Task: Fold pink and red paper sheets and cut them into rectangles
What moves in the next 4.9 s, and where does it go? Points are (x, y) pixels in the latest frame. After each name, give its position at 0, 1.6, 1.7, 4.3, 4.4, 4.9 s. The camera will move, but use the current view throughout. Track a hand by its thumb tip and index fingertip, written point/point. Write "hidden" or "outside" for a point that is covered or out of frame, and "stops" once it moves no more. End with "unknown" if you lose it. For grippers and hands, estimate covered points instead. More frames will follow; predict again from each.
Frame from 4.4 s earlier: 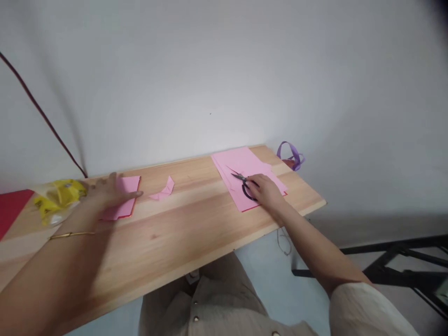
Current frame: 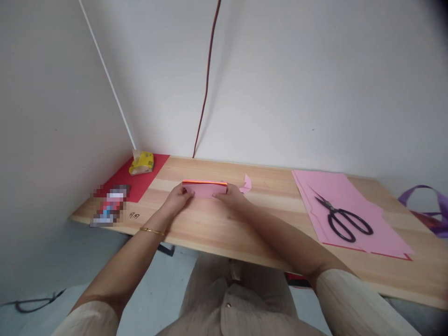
black scissors: (340, 217) (336, 212) (339, 213) (301, 220) (306, 221) (303, 226)
small stack of pink and red paper rectangles: (205, 189) (160, 175) stops
left hand: (197, 191)/(193, 187) (240, 187)/(236, 187) (249, 189)/(248, 184) unknown
right hand: (214, 195)/(214, 190) (340, 215)/(340, 218) (355, 216)/(356, 223) (304, 224)/(307, 218) (309, 224)/(310, 219) (307, 232)/(308, 229)

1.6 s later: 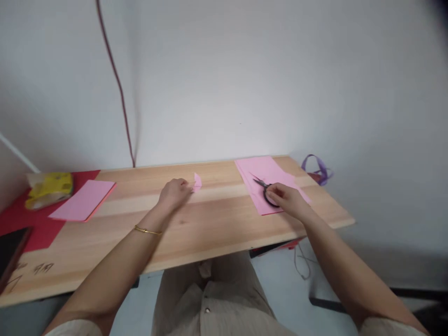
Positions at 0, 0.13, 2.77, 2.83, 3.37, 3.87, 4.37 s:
black scissors: (267, 190) (271, 190) (245, 205) (248, 205) (247, 209) (253, 208) (253, 208)
left hand: (189, 190)/(185, 191) (199, 189)/(198, 185) unknown
right hand: (268, 192)/(269, 195) (277, 190)/(279, 195) (248, 207)/(250, 201) (251, 207)/(253, 201) (251, 214)/(252, 210) (274, 177)/(280, 170) (261, 178)/(265, 179)

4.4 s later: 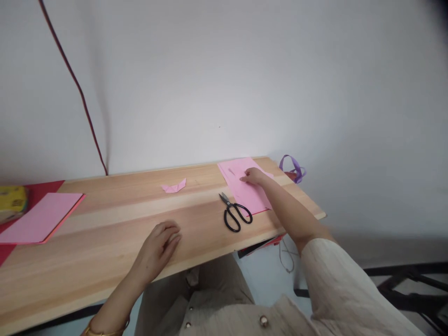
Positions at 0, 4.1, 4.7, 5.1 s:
black scissors: (234, 211) (255, 193) (259, 193) (259, 193)
pink sheet with cut edges: (253, 184) (274, 184) stops
right hand: (242, 179)/(246, 180) (252, 193)/(256, 189) (208, 192)/(202, 181) (172, 209)/(154, 199)

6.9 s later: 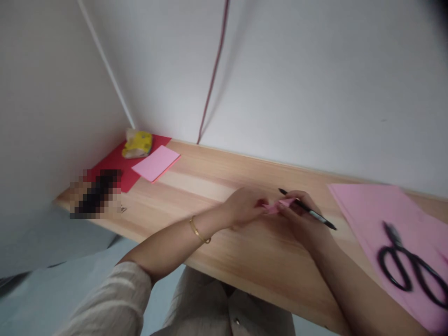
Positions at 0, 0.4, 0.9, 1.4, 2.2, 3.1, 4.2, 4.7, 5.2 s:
small folded pink paper piece: (277, 205) (283, 196) (266, 191) (269, 202) stops
black pen: (308, 209) (313, 207) (336, 226) (307, 227) (320, 240) (319, 239) (313, 236) (318, 237) (315, 235)
left hand: (268, 210)/(266, 212) (288, 209)/(283, 198) (275, 197)/(264, 197) (282, 212)/(276, 210) (280, 209)/(271, 209) stops
right hand: (277, 205)/(285, 198) (288, 196)/(294, 193) (332, 218)/(308, 193) (285, 206)/(281, 204) (285, 214)/(283, 209) (281, 212)/(279, 211) (277, 211)/(274, 210) stops

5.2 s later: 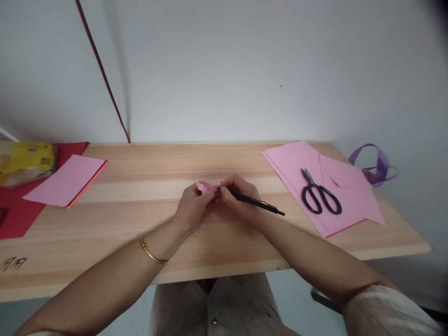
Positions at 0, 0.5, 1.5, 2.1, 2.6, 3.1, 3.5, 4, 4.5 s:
black pen: (253, 202) (253, 202) (252, 202) (252, 202) (255, 201) (253, 201) (253, 201) (261, 189) (260, 182)
right hand: (221, 190)/(221, 190) (221, 189)/(221, 190) (220, 191)/(219, 193) (220, 191)/(219, 192) (223, 188)/(223, 190) (221, 189)/(221, 190) (220, 189)/(221, 190) (239, 168)/(232, 176) (228, 179)/(230, 181)

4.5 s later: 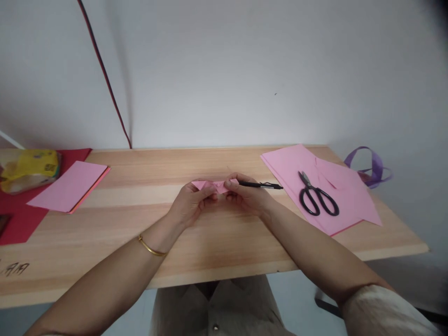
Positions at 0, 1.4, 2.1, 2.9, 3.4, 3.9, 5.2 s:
small folded pink paper piece: (215, 187) (195, 161) (191, 160) (191, 160) (191, 160) (191, 160) hidden
black pen: (258, 185) (238, 195) (229, 183) (328, 181) (328, 181) (329, 181) (340, 175)
large stack of pink and red sheets: (307, 192) (307, 192) (307, 192) (307, 192) (312, 191) hidden (336, 157)
left hand: (217, 187)/(214, 190) (195, 162)/(190, 162) (236, 202)/(228, 205) (273, 153)/(268, 156) (284, 153)/(279, 154) unknown
right hand: (226, 183)/(229, 184) (233, 186)/(226, 175) (232, 181)/(228, 164) (305, 194)/(315, 186) (307, 195)/(315, 185) (308, 195)/(316, 186) (321, 189)/(327, 185)

